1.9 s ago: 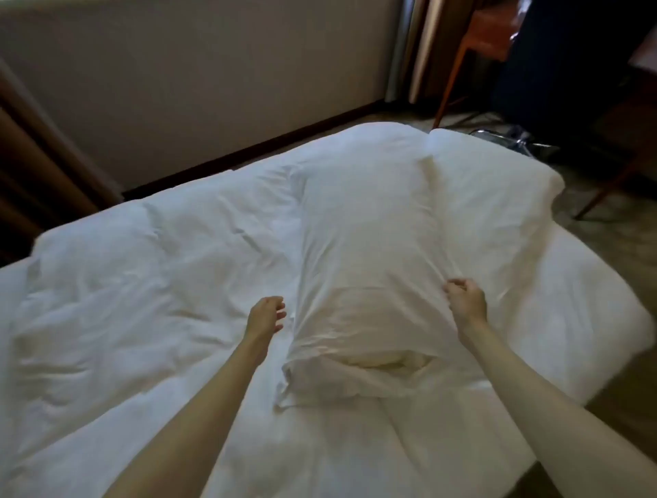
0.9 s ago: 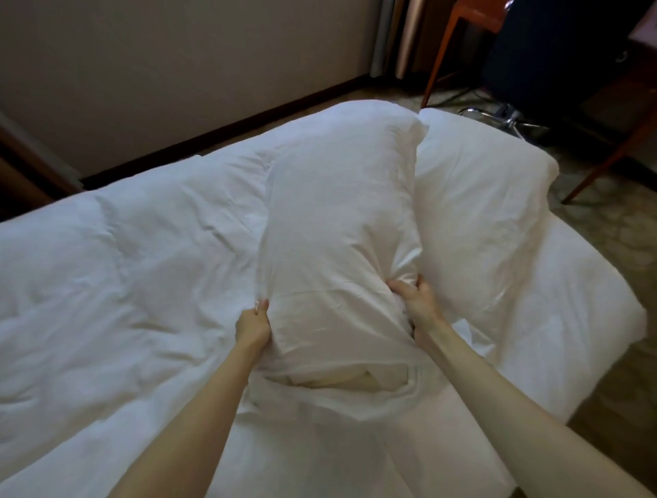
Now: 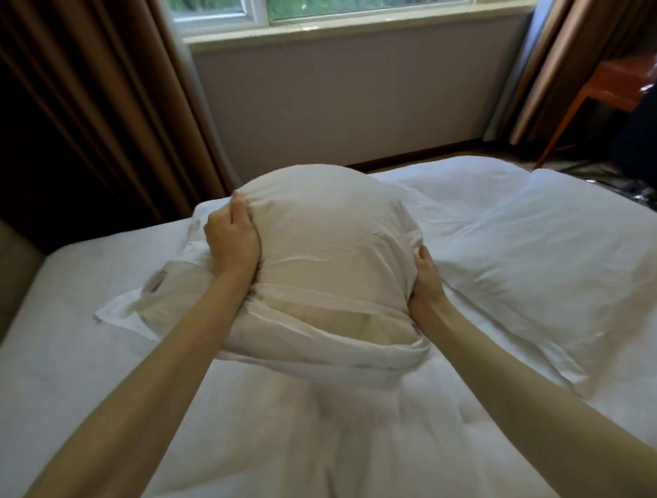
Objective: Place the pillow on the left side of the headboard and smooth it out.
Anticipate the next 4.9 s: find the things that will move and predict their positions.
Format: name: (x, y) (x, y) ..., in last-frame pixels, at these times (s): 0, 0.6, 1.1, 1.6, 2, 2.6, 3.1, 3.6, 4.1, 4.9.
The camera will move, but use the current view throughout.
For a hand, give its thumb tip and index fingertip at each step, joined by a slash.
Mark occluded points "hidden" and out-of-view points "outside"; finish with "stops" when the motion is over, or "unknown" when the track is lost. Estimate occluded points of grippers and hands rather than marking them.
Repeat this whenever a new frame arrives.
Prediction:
white pillow: (323, 257) (250, 353) (200, 380) (94, 392) (41, 429) (48, 425) (50, 409) (67, 415) (34, 392) outside
left hand: (232, 191)/(247, 222) (145, 364)/(160, 378) (114, 395)/(128, 387) (18, 419)/(37, 418) outside outside outside outside outside outside
right hand: (406, 243)/(401, 234) (303, 332)/(309, 310) (210, 394)/(200, 366) (11, 487)/(25, 467) (28, 469)/(31, 448) (63, 391)/(109, 368) (87, 350)/(139, 342) (125, 378)/(136, 400) (132, 356)/(145, 361) (125, 329)/(130, 335)

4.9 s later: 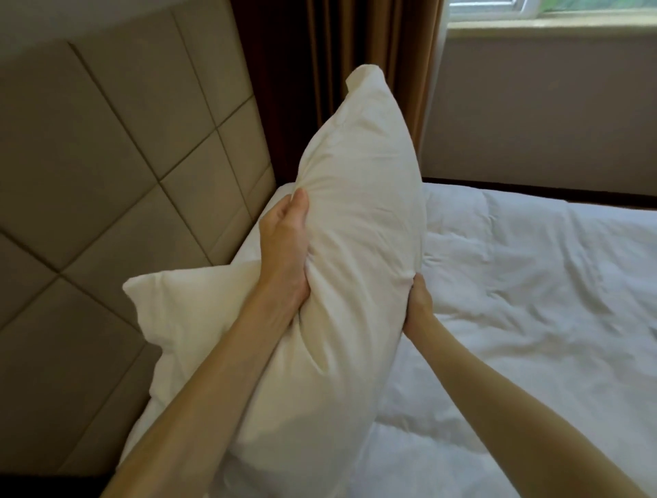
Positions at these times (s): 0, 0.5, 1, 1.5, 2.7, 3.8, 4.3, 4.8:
white pillow: (339, 287) (349, 314) (284, 221) (244, 131) (253, 181) (253, 186) (253, 185) (248, 190)
left hand: (307, 187)/(325, 201) (303, 200)/(325, 204) (243, 126)/(258, 146) (225, 71)/(223, 89) (230, 191)/(224, 198) (257, 200)/(261, 189) (229, 196)/(221, 181) (208, 220)/(207, 201)
right hand: (413, 271)/(399, 276) (408, 294)/(377, 297) (365, 225)/(342, 222) (312, 140)/(299, 141) (264, 216)/(276, 211) (294, 219)/(300, 218) (275, 214)/(289, 222) (270, 252)/(272, 262)

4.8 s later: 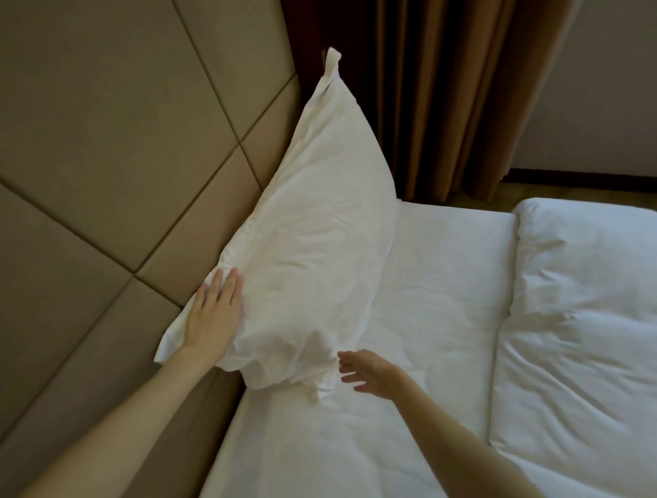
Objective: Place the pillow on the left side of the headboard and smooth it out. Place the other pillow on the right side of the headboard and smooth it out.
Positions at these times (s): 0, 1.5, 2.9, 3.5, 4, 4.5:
white pillow: (300, 257) (310, 266) stops
left hand: (234, 308)/(233, 273) outside unknown
right hand: (336, 355)/(337, 363) outside unknown

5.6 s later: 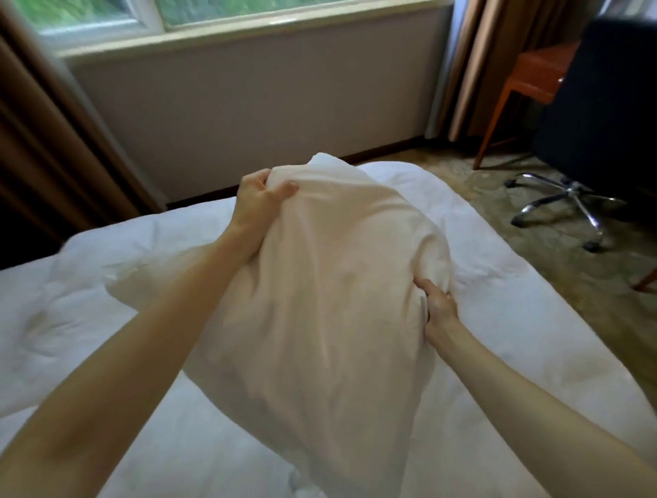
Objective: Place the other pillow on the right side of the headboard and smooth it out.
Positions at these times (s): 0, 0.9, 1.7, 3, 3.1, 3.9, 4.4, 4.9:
white pillow: (328, 308) outside outside outside outside outside outside outside
left hand: (297, 185)/(296, 190) outside outside outside outside outside unknown
right hand: (411, 278)/(427, 284) (32, 458)/(77, 419) (132, 475)/(181, 434) outside outside outside outside outside

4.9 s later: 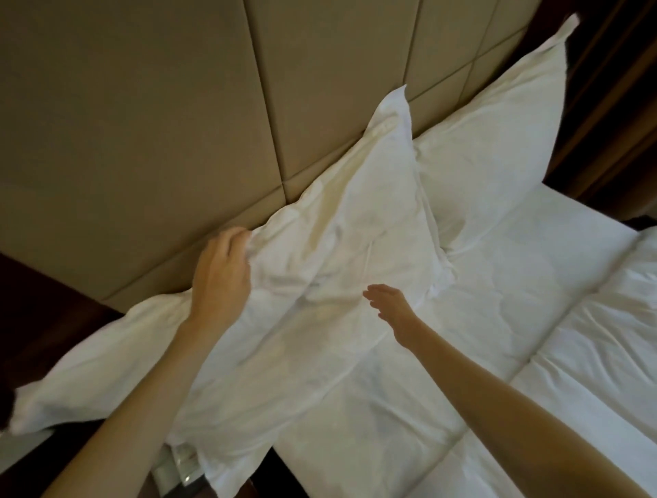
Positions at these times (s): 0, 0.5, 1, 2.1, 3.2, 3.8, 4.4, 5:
white pillow: (293, 308) (322, 291) (346, 268) (328, 262) (291, 298) (266, 317) (275, 314) (275, 317)
left hand: (236, 259)/(243, 237) (324, 214)/(340, 189) (390, 172)/(376, 156) (398, 205)/(407, 187) (222, 338)/(216, 289) (147, 281)/(129, 300) (218, 353)/(228, 329) (239, 454)/(251, 402)
right hand: (367, 294)/(368, 288) (412, 302)/(406, 300) (400, 228)/(409, 215) (413, 251)/(421, 243) (337, 393)/(343, 362) (324, 348)/(338, 319) (312, 282)/(324, 249) (287, 287)/(283, 258)

